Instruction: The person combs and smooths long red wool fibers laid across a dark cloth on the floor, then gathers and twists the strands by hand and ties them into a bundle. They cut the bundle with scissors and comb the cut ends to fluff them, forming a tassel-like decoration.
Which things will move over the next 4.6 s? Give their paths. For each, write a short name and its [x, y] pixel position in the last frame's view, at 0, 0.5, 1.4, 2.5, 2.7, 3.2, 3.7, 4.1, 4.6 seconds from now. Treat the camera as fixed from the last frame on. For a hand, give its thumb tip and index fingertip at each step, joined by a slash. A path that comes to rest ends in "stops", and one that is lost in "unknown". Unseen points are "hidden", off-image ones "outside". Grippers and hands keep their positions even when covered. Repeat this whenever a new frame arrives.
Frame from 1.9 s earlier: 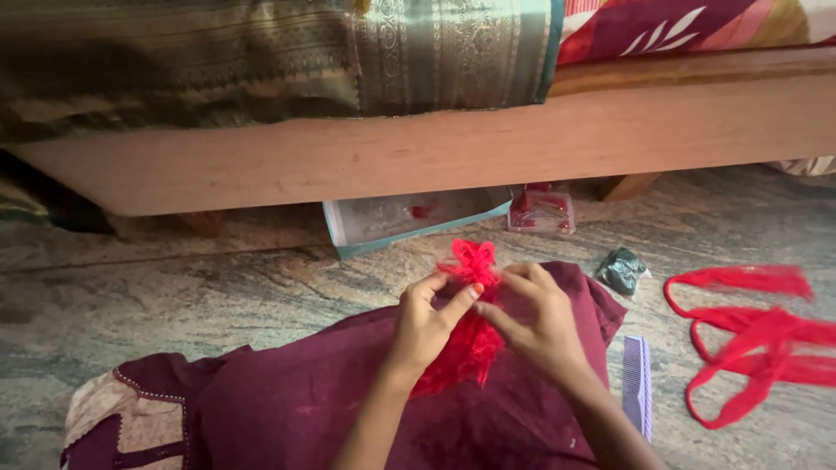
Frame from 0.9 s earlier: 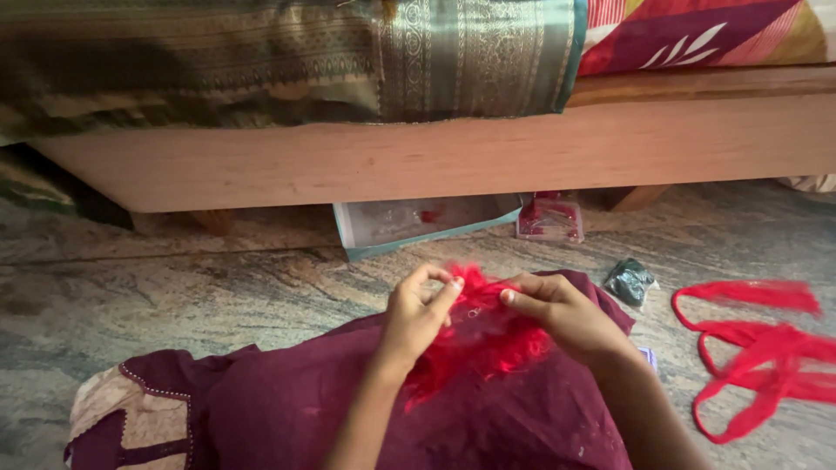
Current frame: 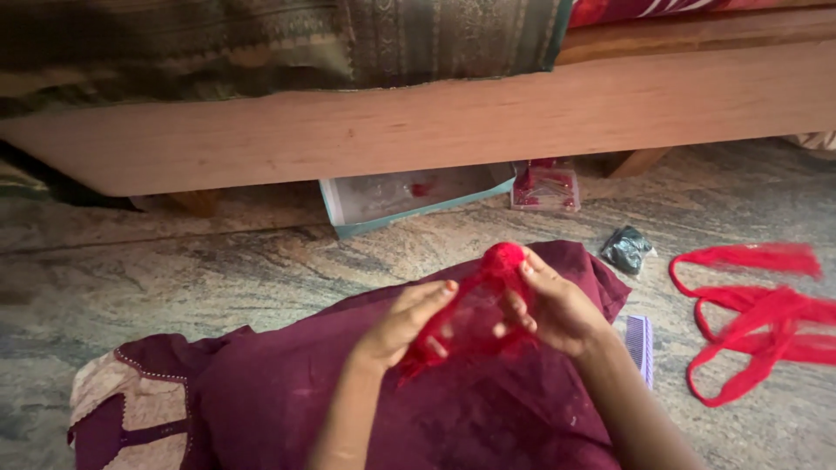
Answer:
red fiber bundle: [477, 307] [491, 289] [460, 316] [473, 300] [473, 298] [482, 294] [474, 297] [466, 318] [462, 315]
left hand: [454, 289]/[467, 307] [448, 285]/[452, 286] [437, 295]/[435, 286] [449, 283]/[451, 261] [455, 287]/[454, 262] [469, 290]/[466, 285] [457, 283]/[455, 282] [452, 281]/[454, 298] [453, 284]/[455, 287]
right hand: [528, 262]/[505, 254] [584, 284]/[531, 253] [482, 286]/[481, 287] [506, 300]/[501, 279] [520, 278]/[518, 253] [496, 294]/[499, 288] [514, 302]/[503, 287] [482, 304]/[476, 268] [484, 302]/[480, 283]

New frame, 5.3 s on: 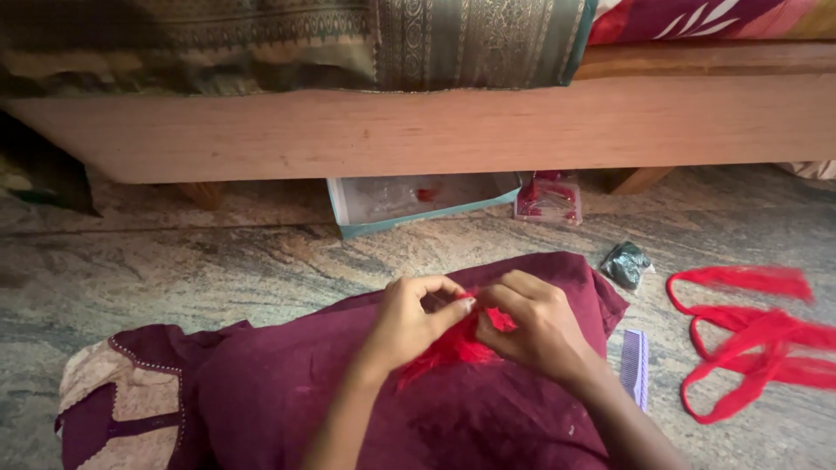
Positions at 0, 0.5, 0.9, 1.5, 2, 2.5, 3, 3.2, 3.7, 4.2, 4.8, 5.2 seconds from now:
red fiber bundle: [464, 339] [472, 309] [462, 322] [470, 323] [469, 313] [502, 298] [489, 304] [499, 307] [480, 313] [487, 288] [533, 257] [580, 239]
left hand: [469, 302]/[469, 300] [461, 280]/[460, 280] [456, 280]/[463, 283] [468, 295]/[466, 294] [460, 279]/[458, 285] [495, 300]/[490, 292] [482, 289]/[479, 292] [492, 297]/[486, 293] [481, 273]/[484, 265] [468, 254]/[469, 243] [470, 245]/[474, 235] [464, 283]/[461, 294]
right hand: [481, 318]/[481, 296] [495, 288]/[491, 280] [481, 304]/[479, 291] [494, 295]/[491, 289] [489, 305]/[484, 282] [500, 283]/[506, 280] [505, 306]/[497, 283] [501, 292]/[504, 279] [531, 295]/[522, 252] [529, 248]/[517, 255] [615, 279]/[600, 288] [771, 245]/[710, 236]

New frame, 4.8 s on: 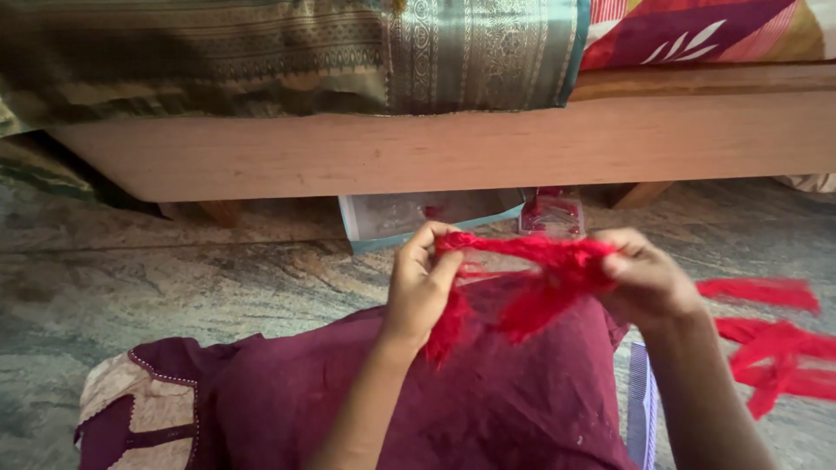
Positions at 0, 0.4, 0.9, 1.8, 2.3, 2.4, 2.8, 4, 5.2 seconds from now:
red fiber bundle: [522, 261] [565, 243] [514, 332] [453, 348] [477, 354] [476, 356] [477, 351] [451, 363] [424, 346]
purple comb: [641, 407] [641, 407] [641, 407] [641, 407] [641, 407] [641, 407] [641, 407] [641, 407] [620, 389]
small loop of red thread: hidden hidden hidden hidden hidden hidden hidden [671, 344] [568, 287]
left hand: [464, 250]/[467, 241] [459, 287]/[456, 298] [364, 322]/[366, 346] [402, 356]/[390, 308] [429, 329]/[424, 331] [429, 334]/[422, 335] [388, 346]/[385, 347] [301, 350]/[295, 345] [302, 339]/[295, 333]
right hand: [599, 280]/[585, 290] [735, 244]/[679, 237] [707, 326]/[659, 309] [497, 349]/[498, 356] [583, 357]/[575, 358] [602, 351]/[590, 348] [631, 337]/[619, 328] [723, 324]/[728, 325] [605, 431]/[637, 436]

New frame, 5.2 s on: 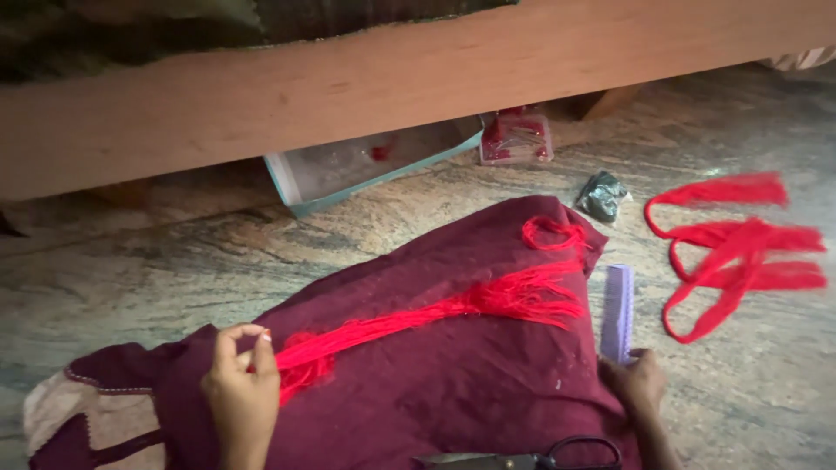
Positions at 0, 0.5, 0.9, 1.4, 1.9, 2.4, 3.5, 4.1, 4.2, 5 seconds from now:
red fiber bundle: [405, 319] [421, 311] [443, 308] [449, 312] [438, 312] [437, 330] [437, 328] [436, 326] [434, 329] [430, 337]
purple comb: [617, 324] [531, 303] [677, 268] [642, 224] [521, 272] [670, 240] [674, 278] [632, 248] [617, 251] [611, 272]
left hand: [263, 337]/[254, 332] [290, 336]/[283, 330] [368, 319]/[366, 314] [371, 337]/[368, 330] [367, 333]/[366, 326] [361, 344]/[361, 336] [353, 349]/[354, 342] [340, 358]/[346, 352] [339, 364]/[345, 357] [325, 383]/[328, 367]
right hand: [600, 358]/[631, 356] [584, 349]/[582, 330] [658, 295]/[652, 291] [580, 283]/[574, 276] [568, 299]/[562, 286] [624, 268]/[627, 261] [632, 281]/[638, 276] [589, 287]/[585, 245] [591, 278]/[606, 235] [594, 303]/[609, 260]

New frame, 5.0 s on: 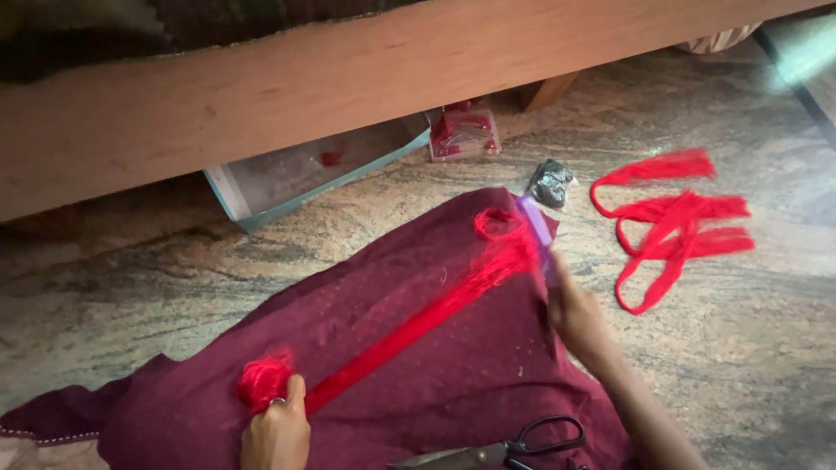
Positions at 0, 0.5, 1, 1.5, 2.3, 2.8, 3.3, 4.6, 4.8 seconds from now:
purple comb: [543, 248] [577, 246] [537, 259] [584, 249] [514, 274] [502, 269] [532, 256] [566, 244] [539, 251]
left hand: [294, 399]/[296, 382] [274, 412]/[277, 395] [279, 408]/[283, 394] [277, 409]/[279, 394] [292, 408]/[295, 392] [291, 408]/[295, 395] [289, 409]/[294, 392] [276, 415]/[279, 404] [276, 415]/[277, 393]
right hand: [549, 286]/[559, 244] [582, 284]/[588, 243] [559, 301]/[562, 261] [580, 298]/[584, 260] [568, 311]/[561, 270] [555, 308]/[528, 274] [563, 308]/[544, 265] [560, 287]/[566, 244] [547, 300]/[542, 260]

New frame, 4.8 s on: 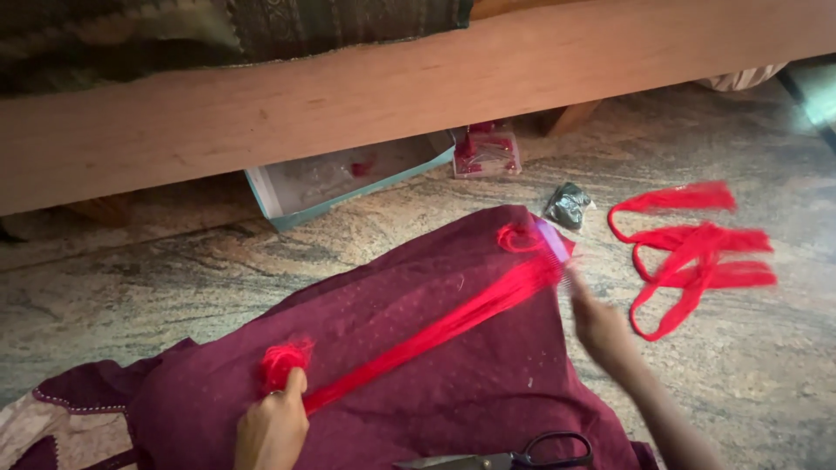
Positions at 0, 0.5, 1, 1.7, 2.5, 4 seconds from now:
purple comb: [562, 258] [622, 277] [586, 253] [559, 245] [569, 249] [564, 257]
left hand: [295, 399]/[297, 378] [294, 382]/[294, 375] [294, 387]/[299, 368] [295, 388]/[297, 369] [302, 392]/[306, 375] [285, 402]/[289, 388]
right hand: [567, 308]/[565, 268] [604, 295]/[609, 264] [574, 294]/[577, 281] [555, 293]/[560, 280] [573, 292]/[575, 272] [565, 296]/[564, 279]

